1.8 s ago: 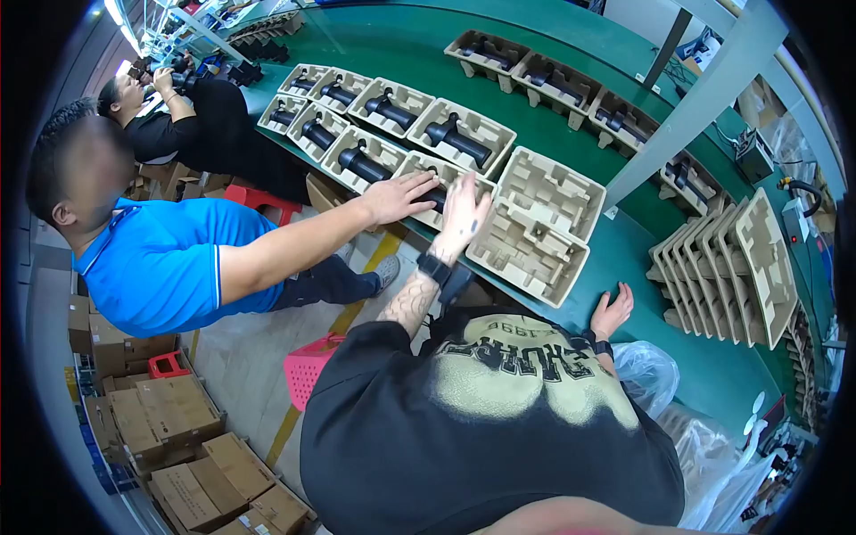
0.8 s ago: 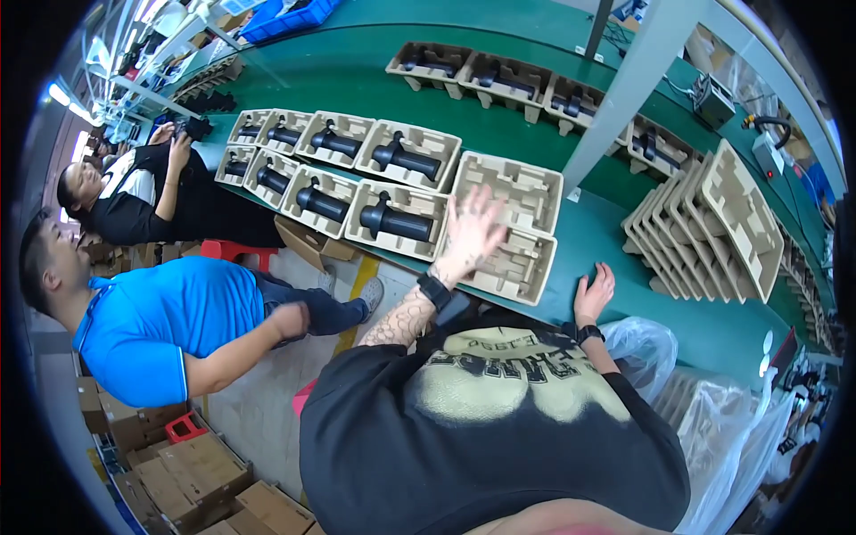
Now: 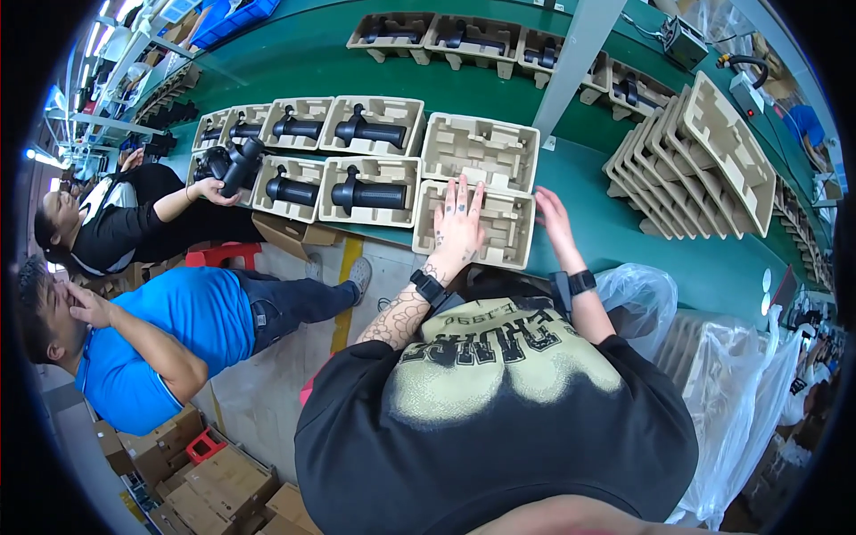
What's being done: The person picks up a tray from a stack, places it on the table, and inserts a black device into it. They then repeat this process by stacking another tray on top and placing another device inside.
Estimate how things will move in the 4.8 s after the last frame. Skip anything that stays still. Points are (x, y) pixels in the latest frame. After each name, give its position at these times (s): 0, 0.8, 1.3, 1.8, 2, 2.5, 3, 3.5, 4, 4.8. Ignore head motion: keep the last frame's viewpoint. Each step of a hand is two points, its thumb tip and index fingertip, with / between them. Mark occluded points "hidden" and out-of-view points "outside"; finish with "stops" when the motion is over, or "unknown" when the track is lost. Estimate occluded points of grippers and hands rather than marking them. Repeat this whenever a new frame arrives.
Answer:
black cylindrical device: (241, 165) (241, 165) (250, 165) (365, 122) (432, 124) (440, 146) (456, 139) (456, 139) (456, 139) (452, 132)
black cylindrical device: (214, 163) (214, 163) (214, 163) (214, 163) (214, 163) (231, 155) (403, 137) (449, 213) (445, 225) (447, 214)
beige pulp tray: (480, 151) (480, 151) (480, 151) (480, 151) (480, 151) (464, 141) (465, 134) (465, 134) (465, 134) (461, 128)
left hand: (479, 227)/(482, 185) (307, 166)/(275, 153) (256, 189)/(232, 176) (350, 192)/(341, 154) (237, 160)/(216, 162) (251, 161)/(231, 160) (413, 194)/(388, 147) (422, 270)/(423, 236) (453, 252)/(453, 222) (418, 137)/(406, 132)
right hand: (537, 197)/(536, 192) (583, 192)/(585, 178) (585, 146)/(585, 126) (362, 166)/(374, 143) (469, 154)/(468, 115) (483, 170)/(472, 127) (446, 167)/(449, 139) (475, 239)/(464, 185) (484, 225)/(473, 200) (510, 145)/(517, 139)

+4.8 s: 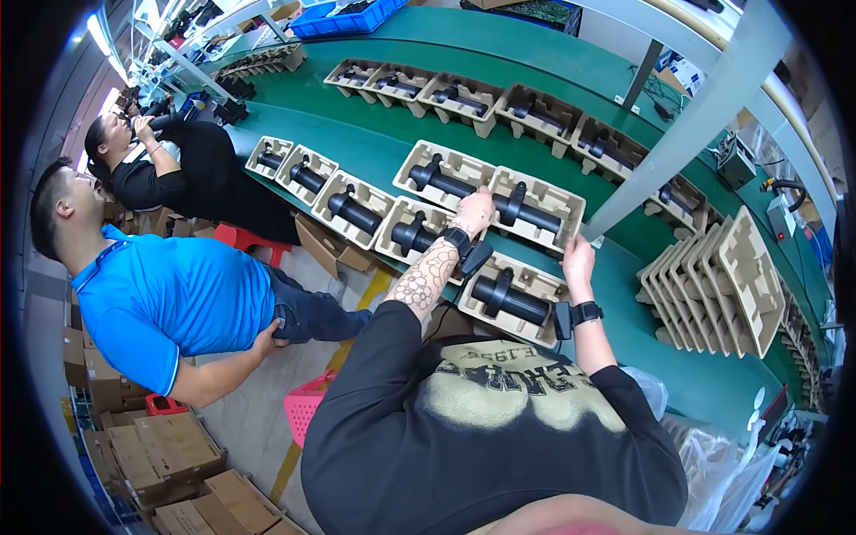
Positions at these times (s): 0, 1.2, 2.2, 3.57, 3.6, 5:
black cylindrical device: (526, 211) (348, 142) (332, 137) stops
beige pulp tray: (534, 210) (354, 140) (334, 135) stops
pulp tray with black device: (444, 178) (295, 131) stops
pulp tray with black device: (353, 210) (353, 210) (372, 211) (399, 157) (400, 157) (390, 152)
pulp tray with black device: (421, 237) (421, 237) (467, 220) (457, 175) stops
left hand: (493, 205)/(483, 197) (316, 140)/(314, 138) (414, 223)/(413, 206) (366, 156)/(360, 150) (365, 156)/(359, 151) (611, 265)/(630, 249)
right hand: (571, 237)/(577, 232) (578, 332)/(596, 324) (527, 261)/(539, 275) (503, 205)/(517, 211) (502, 205)/(517, 211) (700, 384)/(706, 372)

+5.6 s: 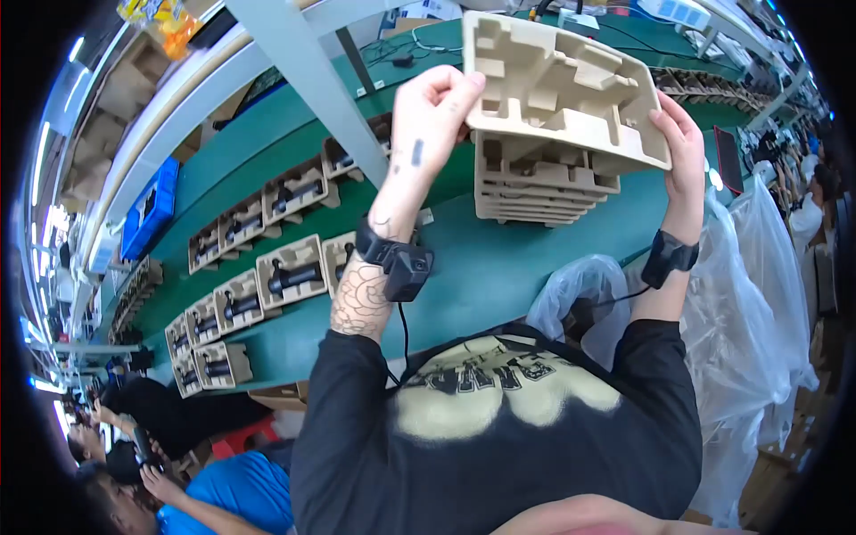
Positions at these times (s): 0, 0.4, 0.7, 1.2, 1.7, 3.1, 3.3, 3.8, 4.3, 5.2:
beige pulp tray: (564, 91) (375, 292) (293, 377) (262, 367) (246, 355) stops
beige pulp tray: (548, 163) (548, 163) (548, 163) (548, 163) (548, 163) (310, 337) stops
beige pulp tray: hidden hidden hidden hidden hidden (530, 129) (530, 129) (569, 132) (504, 227) (462, 265)
left hand: (481, 92)/(470, 117) (304, 320)/(299, 325) (263, 400)/(256, 404) (298, 375)/(294, 369) (300, 311)/(295, 300) (348, 352)/(315, 350) (332, 333)/(311, 329) (510, 140)/(493, 145) (432, 259)/(420, 272) (467, 291)/(470, 293)
right hand: (657, 122)/(652, 99) (517, 297)/(479, 254) (622, 103)/(611, 89) (654, 113)/(646, 99) (628, 116)/(626, 115) (419, 325)/(393, 309) (559, 175)/(545, 149) (647, 153)/(646, 132) (584, 238)/(591, 189) (523, 301)/(499, 242)

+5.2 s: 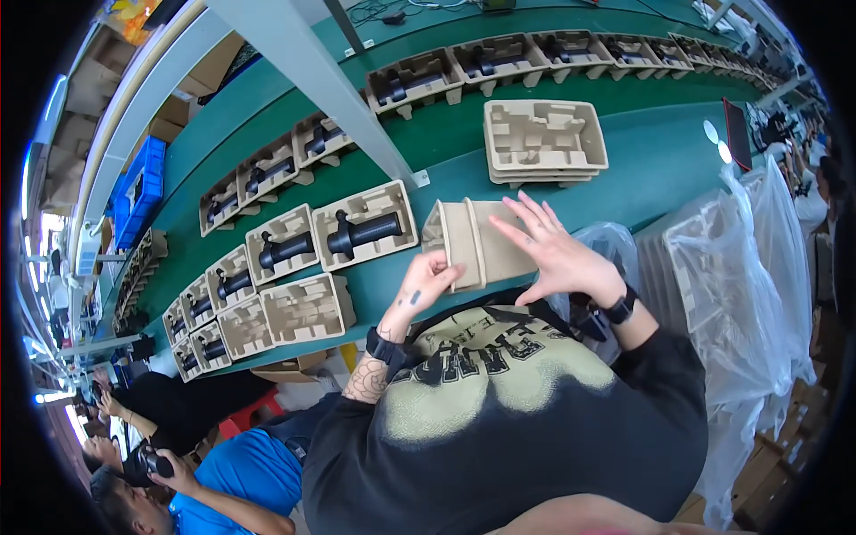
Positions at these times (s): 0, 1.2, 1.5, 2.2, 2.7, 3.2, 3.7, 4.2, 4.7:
beige pulp tray: (455, 245) (430, 290) (418, 303) (385, 292) stops
beige pulp tray: (503, 241) (575, 73) (573, 91) (544, 107) (546, 115) stops
black cylindrical device: hidden hidden hidden hidden hidden (190, 320) (190, 320) (203, 306) (179, 337)
left hand: (460, 267)/(463, 268) (441, 306)/(441, 312) (455, 320)/(445, 333) (439, 274)/(431, 284) (435, 278)/(422, 273) (338, 331)/(325, 325) (261, 333)/(249, 334) (215, 306)/(205, 310) (185, 339)/(181, 336)
right hand: (516, 283)/(493, 224) (603, 149)/(643, 78) (617, 149)/(639, 91) (619, 123)/(619, 86) (551, 217)/(552, 203) (491, 217)/(489, 196) (497, 216)/(494, 196) (502, 226)/(510, 208) (505, 230)/(513, 213)

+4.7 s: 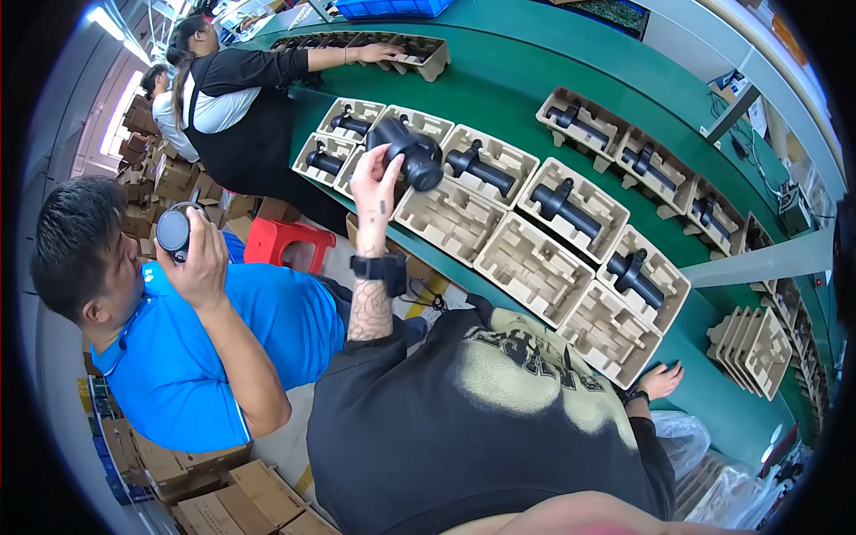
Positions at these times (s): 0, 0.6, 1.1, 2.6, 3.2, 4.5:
black cylindrical device: (407, 151) (444, 184) (446, 205) (445, 223) stops
black cylindrical device: (374, 166) (374, 166) (374, 166) (375, 160) (417, 154) (533, 277)
left hand: (397, 157)/(392, 148) (428, 205)/(440, 203) (428, 189)/(422, 185) (406, 178)/(385, 162) (435, 189)/(406, 160) (522, 266)/(537, 237)

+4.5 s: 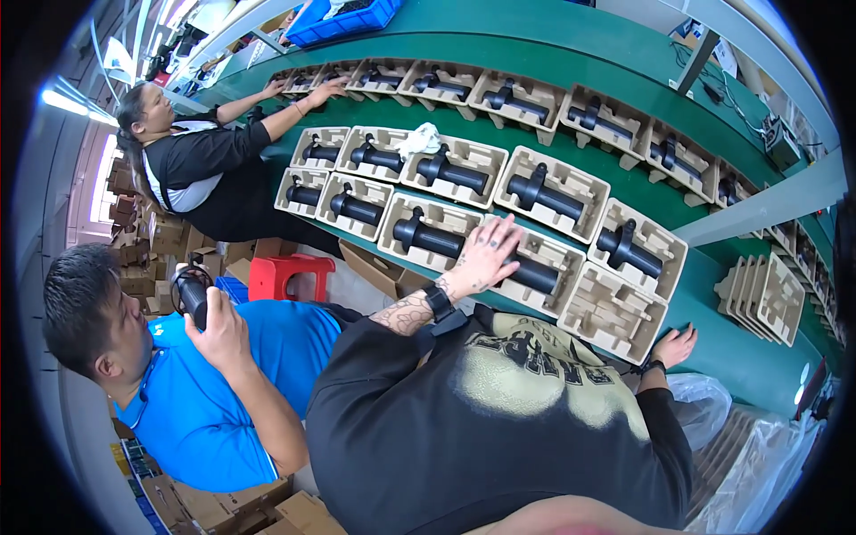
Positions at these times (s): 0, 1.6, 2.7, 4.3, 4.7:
left hand: (511, 261)/(519, 230) (546, 205)/(546, 170) (540, 254)/(554, 227) (534, 252)/(548, 228) (478, 208)/(467, 179)

